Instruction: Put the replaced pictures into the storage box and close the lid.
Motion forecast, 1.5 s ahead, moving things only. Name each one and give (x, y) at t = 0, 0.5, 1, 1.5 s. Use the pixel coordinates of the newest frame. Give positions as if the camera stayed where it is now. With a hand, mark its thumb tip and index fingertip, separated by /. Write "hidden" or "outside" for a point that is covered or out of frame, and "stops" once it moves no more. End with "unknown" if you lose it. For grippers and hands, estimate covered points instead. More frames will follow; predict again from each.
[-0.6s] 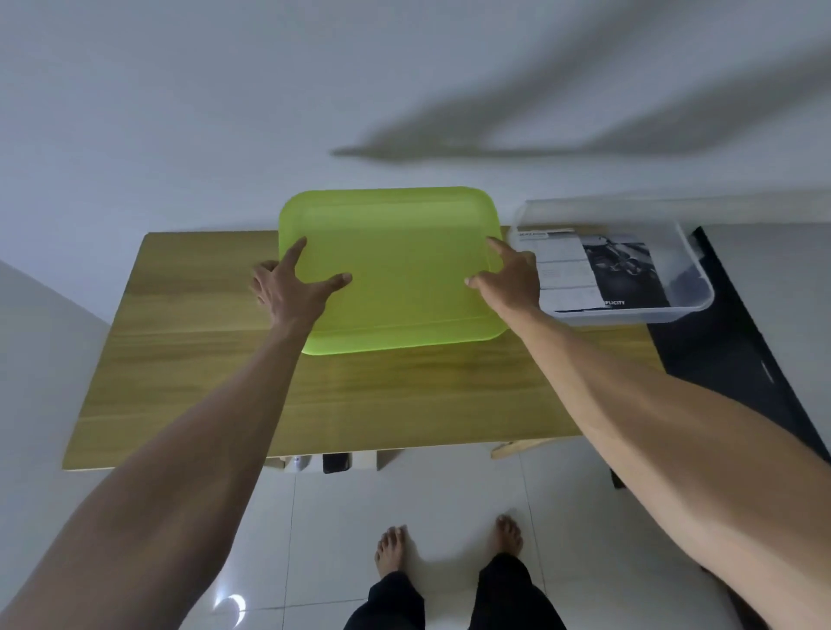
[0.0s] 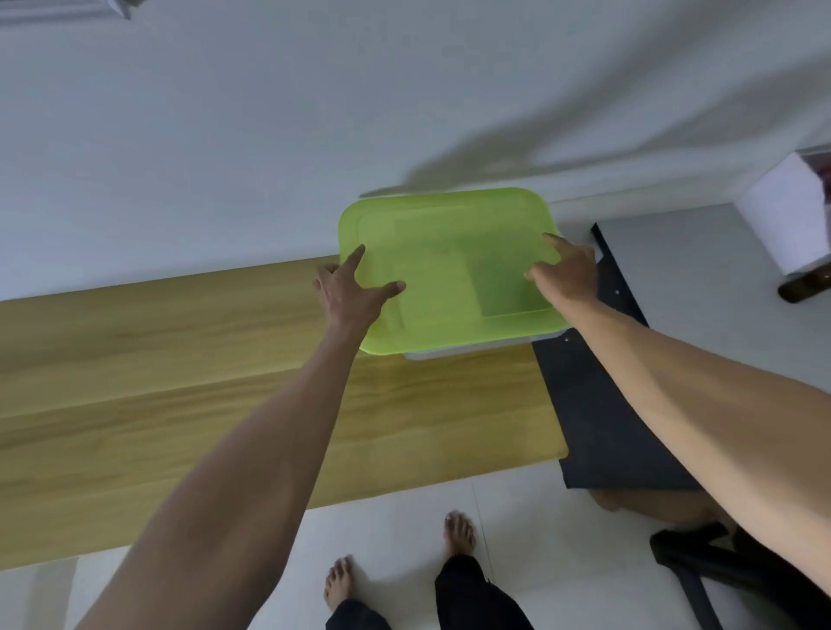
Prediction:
green plastic lid: (453, 270) (479, 278) (485, 279) (488, 281)
left hand: (404, 280)/(358, 245) (433, 291)/(390, 258) (438, 290)/(398, 257) (401, 282)/(360, 258)
right hand: (534, 270)/(547, 234) (550, 278)/(558, 247) (558, 281)/(570, 250) (526, 280)/(527, 240)

